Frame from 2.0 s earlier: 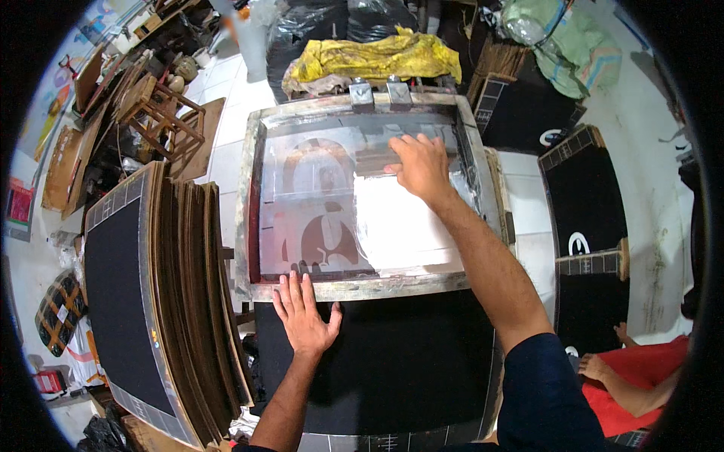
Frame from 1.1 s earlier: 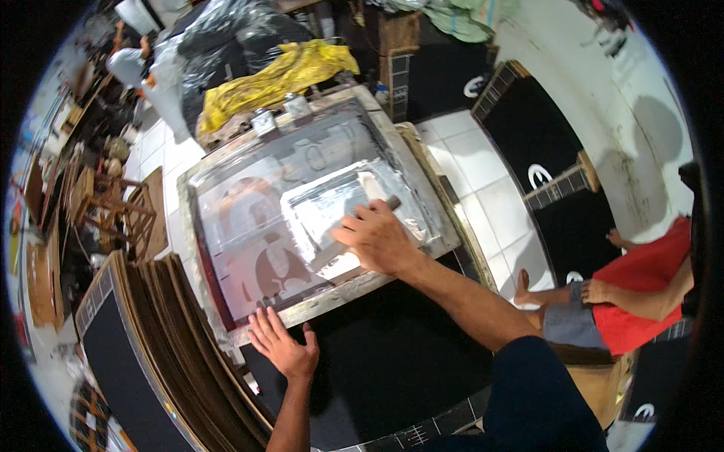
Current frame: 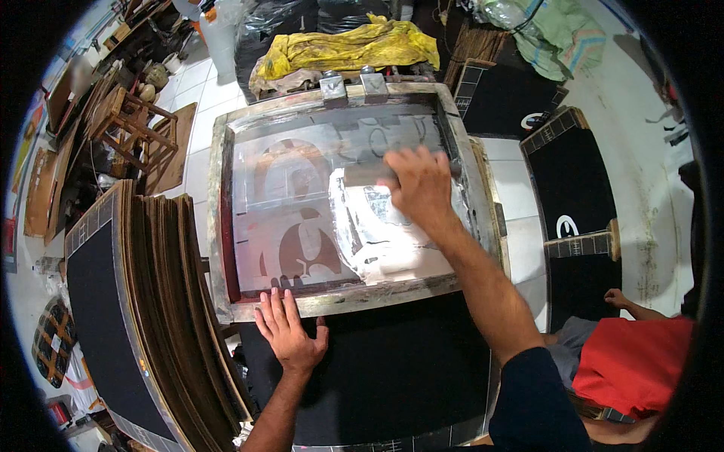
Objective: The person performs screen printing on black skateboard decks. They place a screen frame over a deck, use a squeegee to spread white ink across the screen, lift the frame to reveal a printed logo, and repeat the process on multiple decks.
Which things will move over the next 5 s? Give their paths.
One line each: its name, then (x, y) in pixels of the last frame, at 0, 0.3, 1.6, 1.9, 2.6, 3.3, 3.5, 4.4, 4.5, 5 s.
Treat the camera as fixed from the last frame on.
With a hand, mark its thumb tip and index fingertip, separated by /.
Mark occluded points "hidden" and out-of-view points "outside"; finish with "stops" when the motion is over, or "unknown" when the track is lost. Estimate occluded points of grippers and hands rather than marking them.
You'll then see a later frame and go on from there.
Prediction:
wooden squeegee: (398, 173) (395, 180) (420, 262) (424, 237) (390, 150) (467, 153) (489, 12) hidden hidden hidden
hinged screen printing frame: (345, 198) (345, 198) (347, 194) (349, 191) (344, 190) (346, 134) (324, 69) (307, 5) (300, 5) outside
board with black fabric: (104, 322) (104, 322) (104, 322) (104, 322) (104, 322) (104, 322) (104, 322) (104, 322) (111, 382) (105, 406)
left hand: (317, 319)/(285, 292) (316, 321)/(285, 290) (317, 310)/(290, 288) (313, 313)/(290, 291) (314, 314)/(291, 293) (250, 269)/(167, 190) (145, 307)/(86, 281) (201, 448)/(189, 435) (198, 445)/(188, 431) outside/(169, 445)
right hand: (384, 179)/(391, 167) (385, 191)/(388, 175) (427, 270)/(418, 255) (424, 246)/(419, 227) (386, 165)/(383, 141) (413, 174)/(493, 135) (428, 26)/(494, 11) unknown

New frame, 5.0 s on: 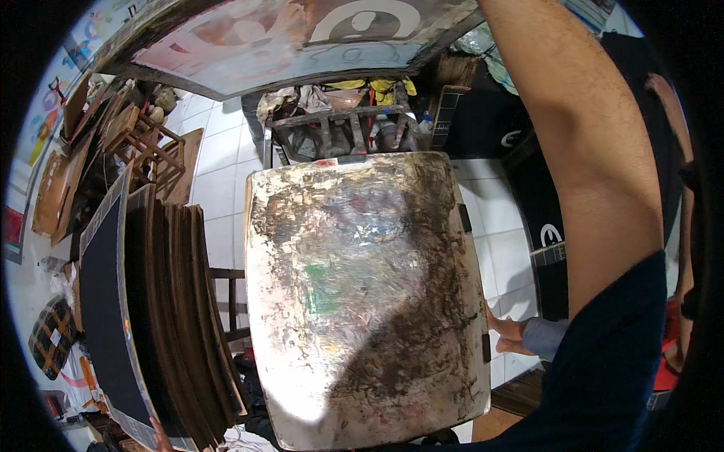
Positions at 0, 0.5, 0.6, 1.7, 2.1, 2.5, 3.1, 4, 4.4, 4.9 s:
wooden squeegee: hidden hidden hidden hidden hidden hidden (410, 152) (368, 171) (390, 230) (376, 193)
hinged screen printing frame: (288, 36) (286, 38) (287, 38) (274, 62) (278, 53) (275, 53) (310, 154) (331, 197) stops
board with black fabric: (111, 305) (185, 327) (188, 328) (354, 319) (356, 315) (356, 312) (354, 323) stops
left hand: (179, 451)/(155, 418) (172, 438)/(162, 439) (181, 446)/(175, 448) (287, 434)/(270, 438) (290, 435)/(269, 442) (288, 431)/(264, 434) (200, 274)/(217, 248) (307, 298)/(279, 272) (307, 298)/(281, 271) unknown
right hand: outside outside outside outside outside outside (361, 167)/(404, 140) (358, 179)/(360, 164) (377, 239)/(379, 222) (367, 202)/(369, 187)

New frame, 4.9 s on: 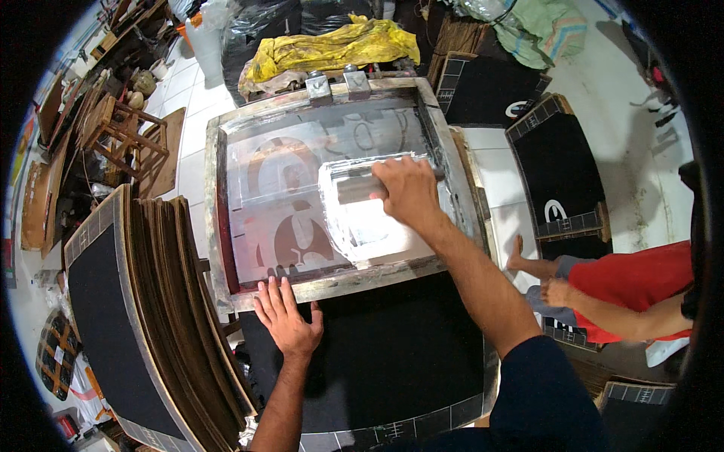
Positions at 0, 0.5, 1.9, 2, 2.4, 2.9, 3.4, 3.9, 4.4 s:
wooden squeegee: (387, 183) (409, 245) (405, 245) (402, 240) (383, 170) (421, 254) outside outside outside
hinged screen printing frame: (334, 194) (334, 194) (336, 193) (336, 194) (335, 194) (354, 208) (309, 67) (304, 31) (285, 40)
board with black fabric: (113, 328) (113, 328) (113, 328) (113, 328) (113, 328) (113, 328) (113, 328) (123, 339) (163, 395)
right hand: (377, 194)/(379, 177) (409, 248)/(402, 242) (404, 246)/(395, 235) (408, 242)/(398, 232) (382, 183)/(376, 168) (394, 269)/(420, 244) (385, 15)/outside outside outside

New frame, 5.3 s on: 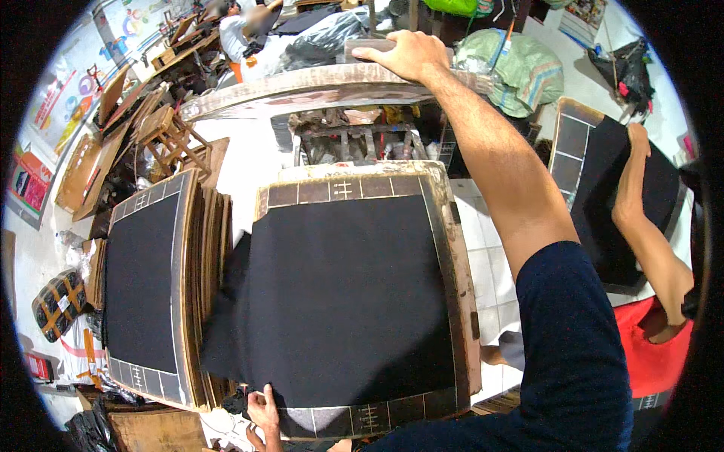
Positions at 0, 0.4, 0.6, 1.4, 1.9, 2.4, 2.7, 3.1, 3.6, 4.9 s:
wooden squeegee: (390, 53) (389, 47) (389, 41) (394, 160) (394, 222) (378, 171) (382, 189) (380, 172) (394, 227) (378, 167)
hinged screen printing frame: (334, 90) (335, 90) (334, 84) (318, 93) (352, 189) (346, 194) stops
board with black fabric: (351, 299) (361, 293) (363, 291) (361, 282) stops
left hand: (268, 389)/(263, 399) (286, 381)/(266, 388) (286, 378)/(259, 381) (250, 270)/(232, 257) (283, 252)/(299, 257) (325, 275)/(301, 249) (324, 276)/(302, 250) (323, 279)/(303, 251) (320, 278)/(301, 248) (319, 273)/(305, 253)
right hand: (356, 58)/(388, 40) (354, 51)/(387, 34) (355, 42)/(399, 36) (357, 52)/(400, 51) (371, 233)/(387, 217) (367, 180)/(372, 168) (374, 197)/(378, 185) (374, 183)/(376, 172) (392, 231)/(389, 220) (374, 177)/(372, 162)

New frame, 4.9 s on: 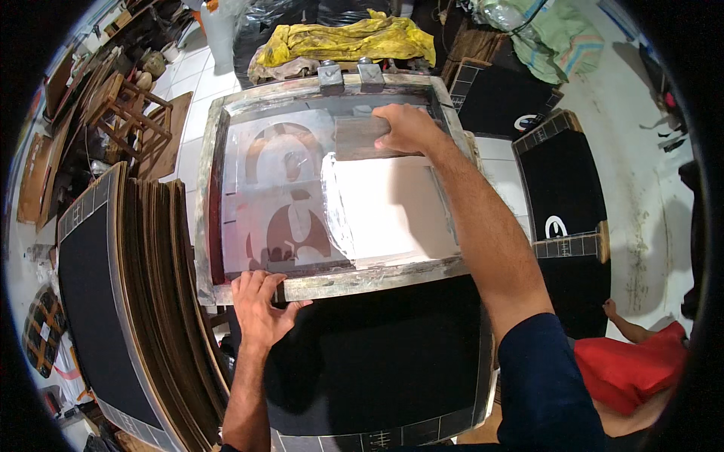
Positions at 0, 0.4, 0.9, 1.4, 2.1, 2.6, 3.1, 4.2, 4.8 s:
wooden squeegee: (385, 136) (409, 261) (464, 101) outside outside outside outside outside hidden
hinged screen printing frame: (336, 186) (343, 183) (356, 143) (307, 18) (320, 22) (310, 2) (325, 11) outside outside
board with black fabric: (96, 307) (96, 307) (96, 307) (96, 307) (108, 332) (200, 338) (248, 324) (361, 302) (362, 292)
left hand: (304, 302)/(283, 279) (304, 299)/(281, 275) (195, 289)/(151, 268) (179, 418)/(168, 409) (185, 439)/(161, 413) (210, 443)/(197, 449) (210, 441)/(219, 443) (282, 411)/(256, 413) (280, 407)/(250, 404)
right hand: (378, 151)/(375, 127) (415, 269)/(408, 251) (399, 114)/(476, 75) outside outside outside outside unknown

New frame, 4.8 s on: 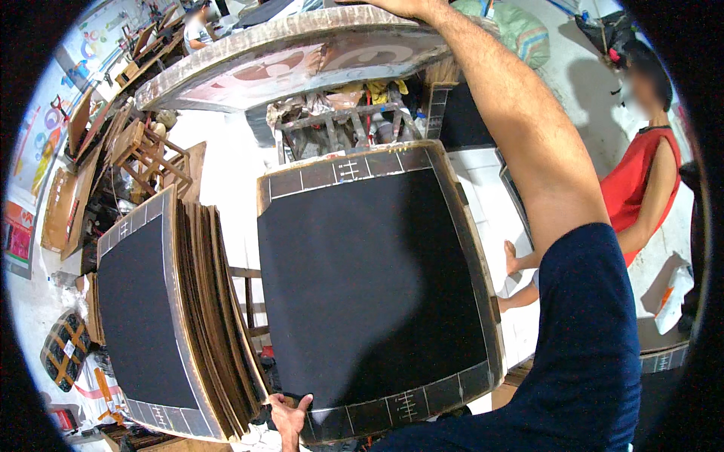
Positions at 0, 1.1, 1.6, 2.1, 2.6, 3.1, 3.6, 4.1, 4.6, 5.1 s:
wooden squeegee: hidden hidden (394, 96) (397, 210) (366, 165) (395, 216) (389, 161) (387, 187) (387, 189) (401, 224)
hinged screen printing frame: (305, 62) hidden (353, 125) (345, 185) stops
board with black fabric: (376, 288) (367, 272) (375, 297) stops
left hand: (309, 397)/(280, 398) (387, 180)/(361, 162) (278, 202)/(274, 184) (335, 271)/(299, 259) (336, 284)/(304, 260) (333, 283)/(304, 256) (332, 287)/(303, 257) (334, 287)/(305, 257) (330, 285)/(303, 255) (333, 271)/(307, 250)

